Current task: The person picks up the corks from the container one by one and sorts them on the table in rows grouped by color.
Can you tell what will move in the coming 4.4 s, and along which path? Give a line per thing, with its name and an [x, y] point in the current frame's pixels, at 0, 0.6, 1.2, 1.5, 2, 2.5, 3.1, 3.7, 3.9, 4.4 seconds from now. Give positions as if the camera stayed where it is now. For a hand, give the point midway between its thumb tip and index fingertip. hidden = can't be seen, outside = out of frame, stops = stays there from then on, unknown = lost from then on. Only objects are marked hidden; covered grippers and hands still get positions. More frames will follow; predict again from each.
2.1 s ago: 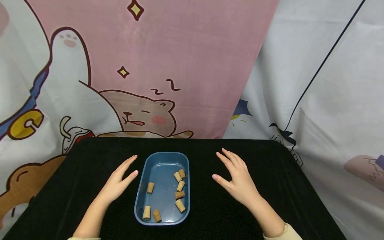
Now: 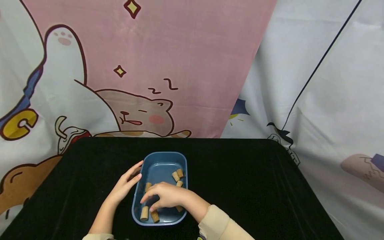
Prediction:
light tan cork: [145, 213] [145, 213] [146, 215] [147, 216] [147, 213] [148, 200] [156, 189] [175, 173] [181, 169] [195, 164]
right hand: [149, 207] [148, 210] [149, 212] [150, 213] [152, 212] [154, 200] [162, 191] [181, 176] [187, 172] [201, 167]

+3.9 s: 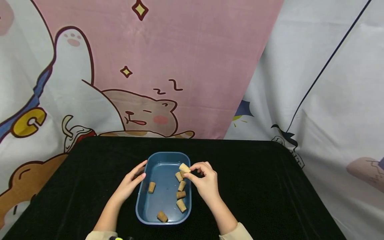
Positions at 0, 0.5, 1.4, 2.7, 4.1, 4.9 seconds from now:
light tan cork: [185, 169] [199, 164] [203, 169] [202, 172] hidden [201, 172]
right hand: [191, 172] [205, 168] [208, 172] [205, 173] [183, 191] [181, 205]

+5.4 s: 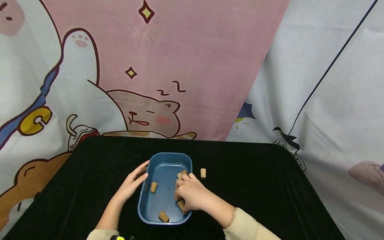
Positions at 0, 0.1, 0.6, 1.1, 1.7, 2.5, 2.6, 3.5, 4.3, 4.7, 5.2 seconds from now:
light tan cork: [182, 207] [182, 207] [182, 207] [180, 204] [177, 195] [182, 183] [183, 183] [202, 173] [210, 169] [213, 170] [212, 173]
right hand: [183, 210] [183, 210] [185, 212] [182, 208] [179, 197] [184, 187] [186, 185] [205, 174] [215, 170] [217, 171] [217, 173]

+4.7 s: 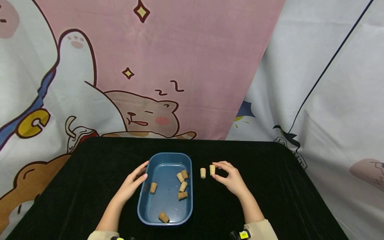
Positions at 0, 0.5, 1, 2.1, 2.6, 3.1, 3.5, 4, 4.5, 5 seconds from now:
right hand: [217, 170] [216, 173] [216, 173] [214, 169] [202, 173] [191, 179] [186, 183] [185, 185] [185, 185] [186, 188]

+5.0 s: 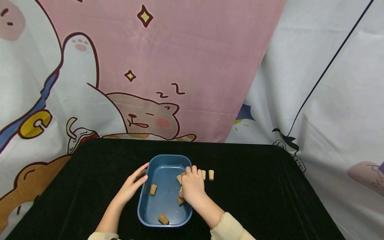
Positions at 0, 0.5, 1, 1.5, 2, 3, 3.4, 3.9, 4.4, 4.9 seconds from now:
light tan cork: [181, 192] [181, 188] [181, 183] [183, 179] [190, 176] [213, 167] [218, 167] [220, 171] [220, 174] [219, 175]
right hand: [186, 190] [185, 188] [184, 184] [186, 181] [194, 179] [218, 168] [224, 168] [225, 171] [225, 175] [224, 176]

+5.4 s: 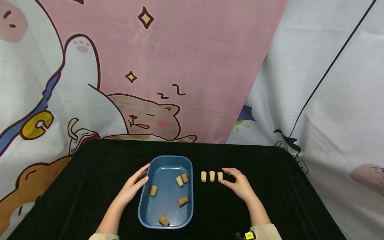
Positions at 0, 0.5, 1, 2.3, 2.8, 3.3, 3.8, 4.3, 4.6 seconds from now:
light tan cork: [179, 181] [179, 181] [179, 181] [179, 181] [179, 181] [179, 181] [177, 179] [176, 175] [178, 172]
right hand: [226, 176] [219, 171] [205, 170] [181, 181] [180, 182] [181, 184] [179, 180] [178, 176] [180, 173]

